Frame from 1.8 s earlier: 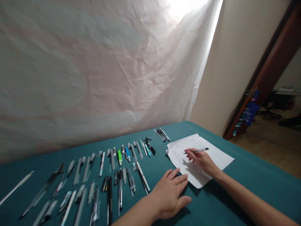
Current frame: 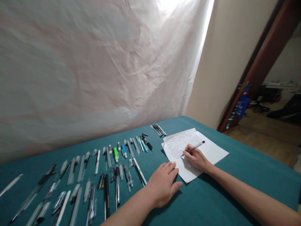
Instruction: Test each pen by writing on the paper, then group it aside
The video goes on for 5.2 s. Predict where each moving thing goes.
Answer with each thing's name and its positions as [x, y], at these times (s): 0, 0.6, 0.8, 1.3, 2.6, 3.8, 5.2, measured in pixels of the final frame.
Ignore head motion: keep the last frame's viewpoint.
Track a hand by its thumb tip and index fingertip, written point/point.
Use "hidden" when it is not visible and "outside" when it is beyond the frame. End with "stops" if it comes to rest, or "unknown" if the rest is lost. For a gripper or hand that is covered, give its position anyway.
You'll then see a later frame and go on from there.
clear pen with dark grip: [194, 148] [194, 148] [194, 148] [193, 146] [173, 152] [197, 153] [198, 157]
clear pen cap with black clip: [145, 135] [145, 135] [145, 135] [145, 135] [163, 154] [175, 176] [175, 177]
right hand: [184, 152]/[185, 155] [185, 152]/[186, 155] [184, 152]/[186, 155] [182, 146]/[180, 148] [163, 151]/[163, 147] [188, 153]/[189, 155] [186, 158]/[189, 158]

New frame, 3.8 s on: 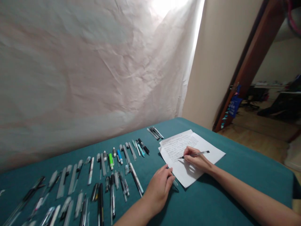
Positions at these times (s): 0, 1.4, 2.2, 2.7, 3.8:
clear pen with dark grip: [194, 155] [197, 160] [193, 153] [186, 164] [173, 174]
clear pen cap with black clip: [174, 181] [174, 181] [169, 171] [165, 165] [164, 165]
left hand: [173, 177]/[176, 181] [174, 175]/[176, 182] [166, 167]/[170, 171] [161, 162]/[163, 165] [159, 161]/[163, 161]
right hand: [186, 156]/[186, 158] [184, 161]/[187, 161] [186, 158]/[183, 159] [180, 165]/[178, 165] [176, 161]/[175, 178]

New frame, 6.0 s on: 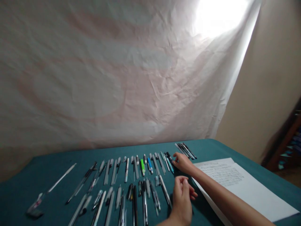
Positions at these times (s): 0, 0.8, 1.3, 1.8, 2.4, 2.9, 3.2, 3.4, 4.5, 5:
black pen barrel: [174, 163] [181, 170] [181, 177] [180, 177] [185, 171] [189, 173] [186, 173] [185, 174] stops
thin black pen refill: hidden [169, 161] [169, 161] [169, 160] [183, 144] [187, 145] [180, 151] hidden hidden hidden
left hand: [184, 177]/[188, 181] [190, 181]/[186, 174] [187, 182]/[187, 180] [187, 180]/[186, 179] [191, 182]/[190, 177] [194, 184]/[192, 177] [193, 183]/[192, 177] [191, 182]/[191, 178] [189, 182]/[189, 177] [189, 181]/[188, 176]
right hand: [174, 161]/[173, 157] [186, 179]/[186, 178] [170, 156]/[172, 159] [170, 157]/[172, 158] [185, 136]/[182, 135] [186, 139]/[183, 137] [182, 142]/[179, 145] [173, 149]/[172, 151] [178, 162]/[176, 163] [181, 168]/[181, 168]

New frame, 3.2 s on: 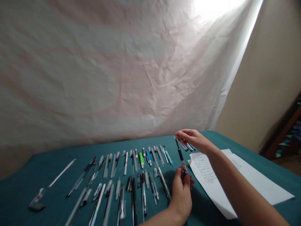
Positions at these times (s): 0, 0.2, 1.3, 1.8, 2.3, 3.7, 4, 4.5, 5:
black pen barrel: [184, 165] [182, 166] [181, 165] [183, 164] [192, 164] [189, 163] [189, 163] [193, 164] [192, 164]
small pen tip cone: hidden hidden hidden hidden [185, 138] hidden hidden [185, 142] [186, 146]
right hand: [179, 135]/[176, 138] [171, 142]/[170, 144] [176, 154]/[175, 155] [179, 160]/[179, 160] [190, 139]/[184, 139] [183, 160]/[182, 163] [183, 157]/[181, 160] [188, 144]/[184, 141] [188, 149]/[183, 145]

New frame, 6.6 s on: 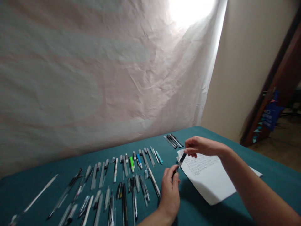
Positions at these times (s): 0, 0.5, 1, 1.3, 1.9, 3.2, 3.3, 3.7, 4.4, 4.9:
black pen barrel: [179, 164] [179, 164] [178, 162] [180, 162] [176, 161] [174, 161] [174, 161] [174, 162] [181, 163] [181, 164]
left hand: [177, 173]/[180, 166] [178, 173]/[179, 166] [178, 173]/[178, 165] [178, 173]/[178, 165] [179, 170]/[178, 164] [178, 169]/[178, 167] [178, 169]/[178, 166] [178, 169]/[179, 167] [192, 186]/[194, 181] [190, 186]/[193, 181]
right hand: [185, 152]/[189, 156] [176, 148]/[190, 157] [184, 150]/[181, 152] [182, 150]/[186, 155] [179, 148]/[172, 149] [173, 145]/[172, 148] [173, 145]/[169, 148] [171, 147]/[168, 150] [174, 143]/[174, 147] [173, 143]/[173, 148]

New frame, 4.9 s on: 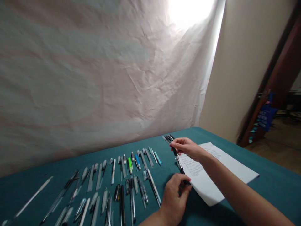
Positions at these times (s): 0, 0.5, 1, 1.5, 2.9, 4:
black pen barrel: [180, 164] [175, 161] [206, 156] [215, 164] stops
left hand: [189, 187]/[192, 182] [187, 184]/[190, 180] [203, 202]/[206, 180] [204, 201]/[203, 187] unknown
right hand: [172, 144]/[172, 148] [180, 153]/[171, 151] [199, 158]/[194, 153] [202, 164]/[200, 164] [204, 166]/[207, 170] [204, 166]/[206, 170]

